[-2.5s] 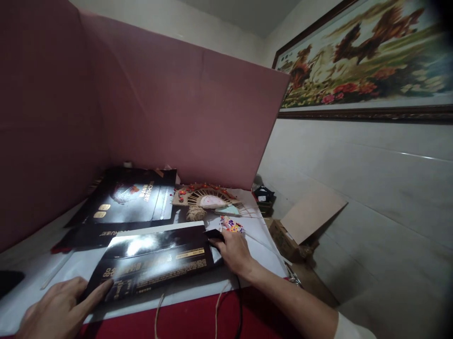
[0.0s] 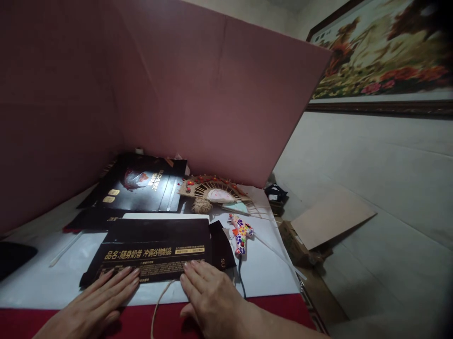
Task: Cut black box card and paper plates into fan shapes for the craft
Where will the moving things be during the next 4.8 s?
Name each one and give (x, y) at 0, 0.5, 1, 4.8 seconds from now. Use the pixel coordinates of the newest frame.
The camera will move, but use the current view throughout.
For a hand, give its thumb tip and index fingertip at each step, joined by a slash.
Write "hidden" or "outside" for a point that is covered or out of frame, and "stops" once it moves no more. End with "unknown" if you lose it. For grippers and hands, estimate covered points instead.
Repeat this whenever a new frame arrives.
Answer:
black box card with gold lettering: (157, 250) (158, 253) (159, 240) hidden
right hand: (178, 315)/(180, 280) (179, 310)/(177, 288) (181, 271)/(182, 270) (220, 219)/(213, 203)

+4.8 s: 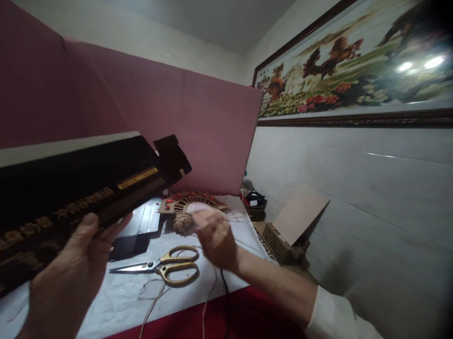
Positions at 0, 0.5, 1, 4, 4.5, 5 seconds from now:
black box card with gold lettering: hidden (64, 213) (94, 221) hidden hidden hidden
gold-handled scissors: (160, 266) (161, 259) (182, 254) (173, 261) stops
right hand: (197, 225)/(190, 212) (185, 269)/(175, 247) (182, 284)/(184, 264) (161, 298)/(172, 272) (159, 303)/(176, 272) (158, 301)/(173, 275)

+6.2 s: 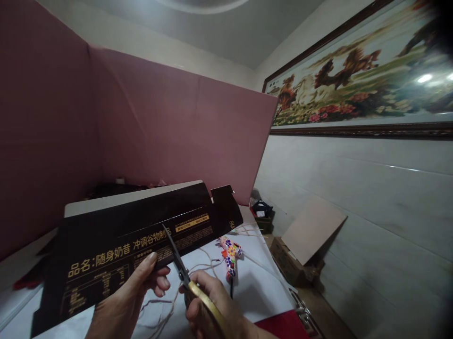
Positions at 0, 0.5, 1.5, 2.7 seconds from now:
black box card with gold lettering: (138, 245) (143, 243) (148, 241) (167, 240)
gold-handled scissors: (185, 278) (188, 277) (190, 271) (194, 269)
left hand: (157, 259)/(162, 266) (156, 258)/(160, 271) (158, 257)/(157, 290) (165, 265)/(165, 293)
right hand: (188, 307)/(182, 294) (192, 306)/(187, 294) (204, 277)/(182, 290) (190, 289)/(193, 276)

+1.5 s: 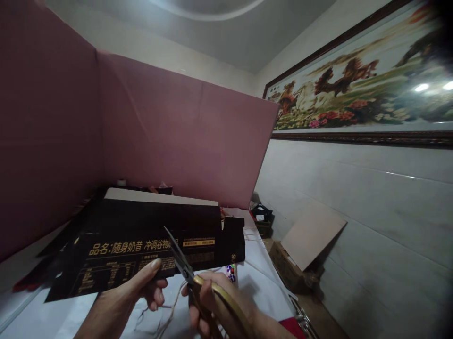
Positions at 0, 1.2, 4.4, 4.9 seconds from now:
black box card with gold lettering: (150, 245) (168, 244) (278, 201) (273, 204)
gold-handled scissors: (191, 276) (195, 274) (288, 227) (280, 227)
decorated fan with red flowers: (227, 216) (227, 216) (203, 213) (205, 200)
left hand: (159, 261)/(158, 294) (166, 269)/(165, 297) (198, 201)/(195, 195) unknown
right hand: (206, 282)/(183, 295) (192, 295)/(193, 281) (294, 237)/(273, 230) (286, 238)/(268, 232)

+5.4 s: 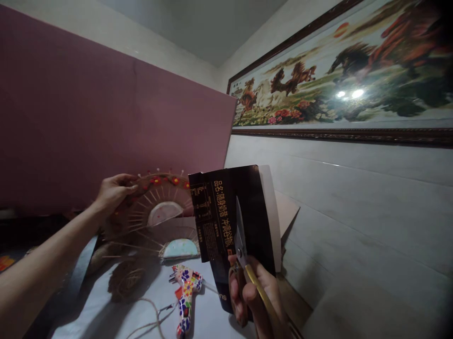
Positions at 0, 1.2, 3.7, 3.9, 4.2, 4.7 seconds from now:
black box card with gold lettering: (236, 226) (247, 226) (187, 337) stops
gold-handled scissors: (244, 260) (257, 261) hidden hidden hidden hidden
decorated fan with red flowers: (157, 204) (153, 206) (141, 173) (140, 182) (140, 194) (151, 199)
light blue paper plate fan with stick ribs: (180, 248) (180, 248) (180, 248) (180, 248) (186, 251) (192, 239)
left hand: (142, 182)/(140, 179) (168, 258)/(186, 240) (115, 184)/(108, 183) unknown
right hand: (247, 285)/(230, 261) (264, 283)/(242, 259) (196, 263)/(200, 261) (202, 249)/(211, 242) (205, 265)/(204, 247) (218, 246)/(206, 230)

